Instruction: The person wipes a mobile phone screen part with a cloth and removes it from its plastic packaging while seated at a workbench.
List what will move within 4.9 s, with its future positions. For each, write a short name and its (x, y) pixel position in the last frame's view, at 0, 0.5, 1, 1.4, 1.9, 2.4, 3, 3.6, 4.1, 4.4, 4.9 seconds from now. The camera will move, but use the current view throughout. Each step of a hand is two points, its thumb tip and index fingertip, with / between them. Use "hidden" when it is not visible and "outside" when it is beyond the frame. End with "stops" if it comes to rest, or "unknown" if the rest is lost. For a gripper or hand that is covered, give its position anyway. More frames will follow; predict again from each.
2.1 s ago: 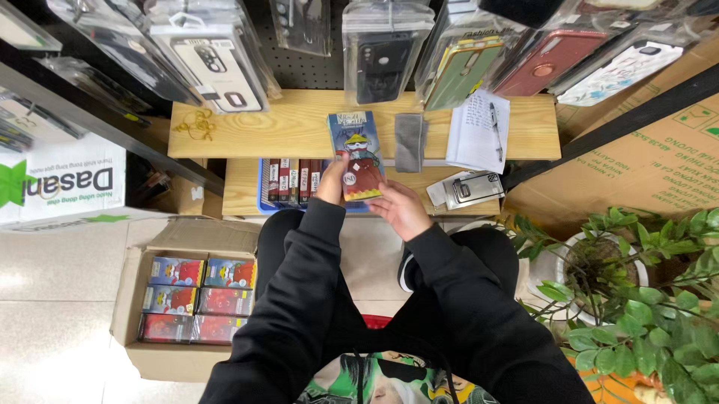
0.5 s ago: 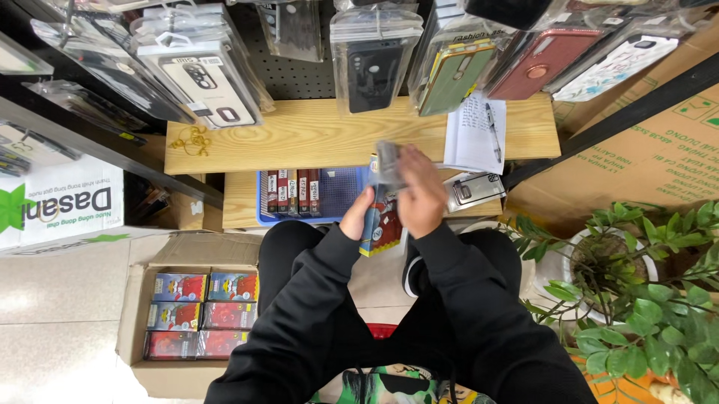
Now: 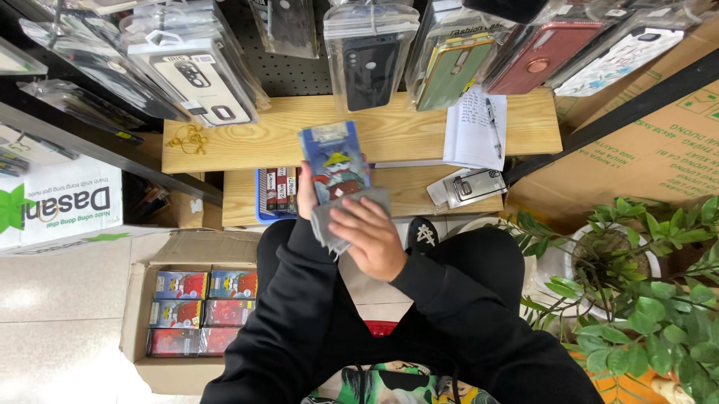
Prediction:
colorful screen protector box: (338, 177) (373, 197) (358, 188) (327, 176) (374, 190) (396, 226) (388, 224) (378, 205) (335, 191) (329, 186) (382, 233)
gray cleaning cloth: (343, 220) (421, 155) (363, 196) (342, 219) (404, 175) (412, 193) (404, 206) (409, 157) (360, 197) (375, 237) (399, 197)
left hand: (299, 162)/(352, 151) (371, 180)/(375, 154) (342, 166)/(361, 155) (286, 162)/(330, 145) (380, 215)/(371, 163) (396, 259)/(402, 202) (395, 249)/(400, 199) (351, 187)/(362, 171) (302, 168)/(318, 164) (293, 167)/(310, 162) (362, 200)/(371, 190)
right hand: (341, 237)/(328, 226) (423, 173)/(426, 161) (355, 218)/(345, 203) (345, 233)/(328, 234) (414, 184)/(411, 170) (435, 205)/(412, 192) (425, 220)/(400, 208) (410, 179)/(405, 161) (369, 216)/(363, 198) (383, 237)/(376, 226) (400, 215)/(410, 183)

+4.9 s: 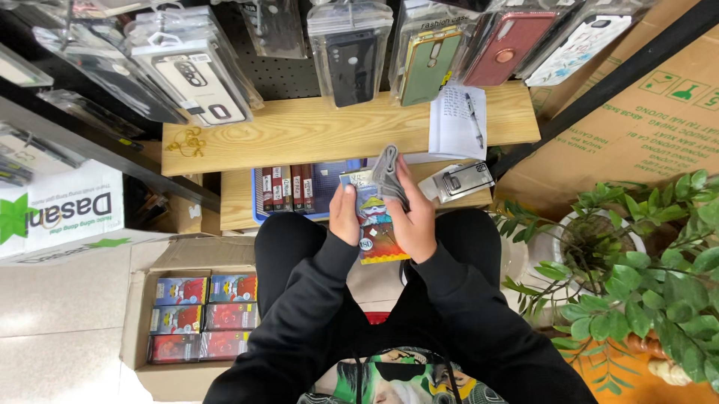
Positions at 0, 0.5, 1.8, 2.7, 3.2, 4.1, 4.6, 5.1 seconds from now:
colorful screen protector box: (375, 219) (338, 194) (353, 219) (357, 217) (353, 226) (352, 220) (376, 245) (346, 210)
gray cleaning cloth: (388, 174) (386, 226) (352, 282) (347, 255) (399, 227) (349, 292) (378, 210) (352, 267)
left hand: (355, 188)/(363, 178) (298, 167)/(316, 159) (320, 198)/(357, 185) (329, 196)/(362, 187) (343, 204)/(335, 176) (331, 194)/(330, 176) (366, 206)/(359, 184) (332, 190)/(319, 176)
right hand: (390, 194)/(397, 162) (390, 235)/(394, 212) (352, 294)/(339, 276) (352, 268)/(343, 251) (404, 237)/(404, 224) (359, 299)/(343, 286) (388, 219)/(385, 205) (359, 273)/(352, 260)

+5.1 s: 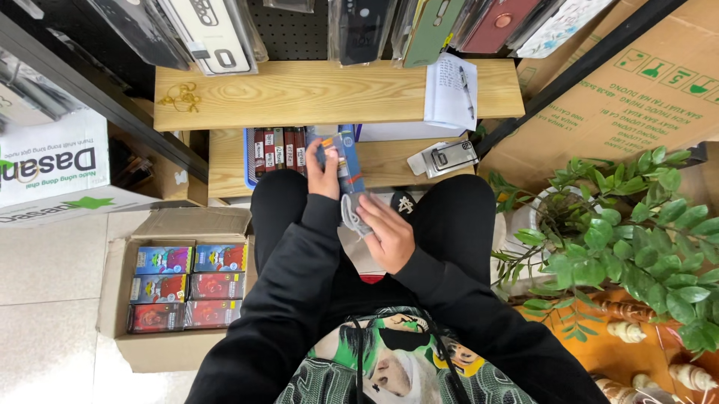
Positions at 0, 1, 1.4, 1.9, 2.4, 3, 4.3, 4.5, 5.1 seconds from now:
colorful screen protector box: (343, 172) (355, 193) (361, 220) (344, 181) (338, 182) (362, 219) (325, 176) stops
gray cleaning cloth: (355, 215) (406, 188) (372, 170) (353, 203) (383, 220) (365, 167) (358, 189) (355, 196) (385, 190)
left hand: (330, 151)/(317, 137) (332, 160)/(353, 139) (344, 159)/(363, 145) (314, 156)/(339, 140) (306, 144)/(325, 130) (330, 152)/(357, 140) (290, 166)/(307, 161) (291, 167)/(306, 167) (283, 156)/(309, 149)
right hand: (361, 222)/(355, 208) (409, 192)/(411, 181) (363, 184)/(359, 162) (344, 228)/(337, 202) (391, 231)/(387, 234) (352, 193)/(356, 160) (366, 200)/(361, 180) (353, 212)/(348, 193) (393, 199)/(395, 186)

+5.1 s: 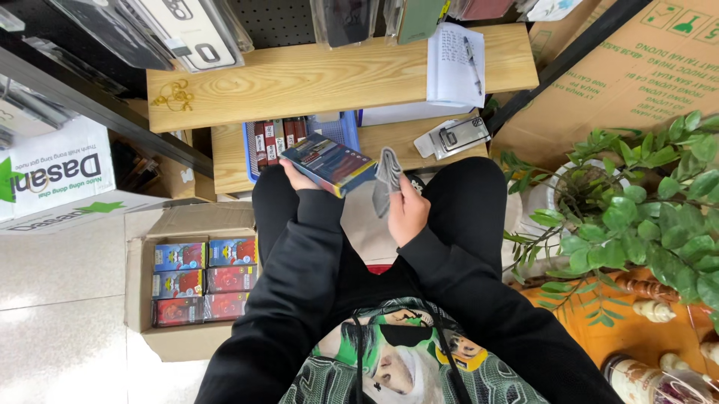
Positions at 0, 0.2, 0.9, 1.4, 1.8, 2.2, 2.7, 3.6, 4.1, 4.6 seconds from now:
colorful screen protector box: (328, 164) (324, 162) (376, 181) (378, 185) (345, 115) (353, 116) (366, 100) (367, 107) (372, 109) (373, 107)
gray cleaning cloth: (386, 180) (371, 186) (382, 217) (392, 145) (404, 104) (386, 53) stops
left hand: (281, 149)/(309, 139) (273, 155)/(296, 137) (396, 205)/(373, 160) (386, 216)/(374, 155) (328, 108)/(330, 77) (327, 86)/(349, 81) (356, 99)/(342, 79) (370, 133)/(354, 82) (365, 134)/(358, 82) (385, 141)/(372, 84)
right hand: (397, 188)/(399, 174) (377, 196)/(377, 179) (401, 217)/(378, 213) (408, 140)/(387, 133) (400, 100)/(408, 90) (387, 68)/(389, 55) (372, 96)/(378, 92) (388, 101)/(385, 79) (396, 106)/(386, 73) (405, 94)/(381, 84)

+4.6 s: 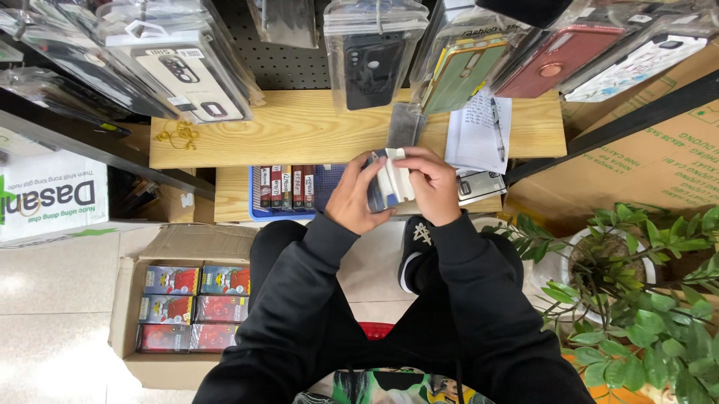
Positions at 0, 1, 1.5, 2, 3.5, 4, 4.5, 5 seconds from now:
colorful screen protector box: (384, 181) (366, 171) (364, 171) (366, 170) (371, 168) (359, 164) (337, 156) (340, 131)
left hand: (394, 212)/(385, 158) (382, 184)/(347, 144) (378, 175)/(360, 170) (379, 175)/(363, 168) (379, 175)/(367, 174) (367, 183)/(368, 136) (374, 160)/(400, 139) (406, 146)/(401, 136)
right hand: (419, 171)/(394, 161) (388, 195)/(379, 191) (385, 193)/(372, 184) (376, 190)/(367, 178) (384, 188)/(377, 173) (384, 177)/(378, 170) (408, 150)/(400, 140) (413, 143)/(383, 138)

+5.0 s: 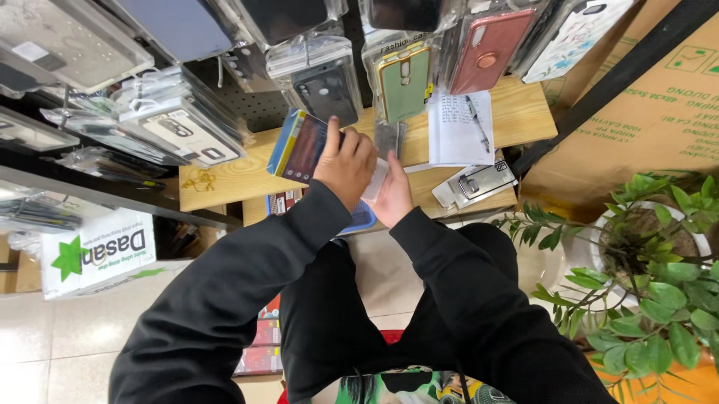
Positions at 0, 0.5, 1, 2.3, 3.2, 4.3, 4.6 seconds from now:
colorful screen protector box: (315, 151) (252, 173) (258, 158) (252, 177) stops
white screen sleeves marked XR 11: (375, 180) (368, 163) (372, 164) (291, 154) (349, 171) stops
plain white screen sleeves: hidden hidden hidden hidden hidden (331, 171) (315, 171)
left hand: (374, 153)/(369, 145) (286, 199)/(298, 148) (276, 168)/(245, 167) (323, 156)/(276, 154) (341, 175)/(333, 169) (322, 180)/(315, 186) (318, 182)/(311, 194)
right hand: (392, 150)/(366, 151) (392, 144)/(391, 153) (394, 146)/(397, 156) (371, 172)/(372, 171) (359, 188)/(358, 177) (361, 181)/(362, 181) (362, 179)/(362, 180)

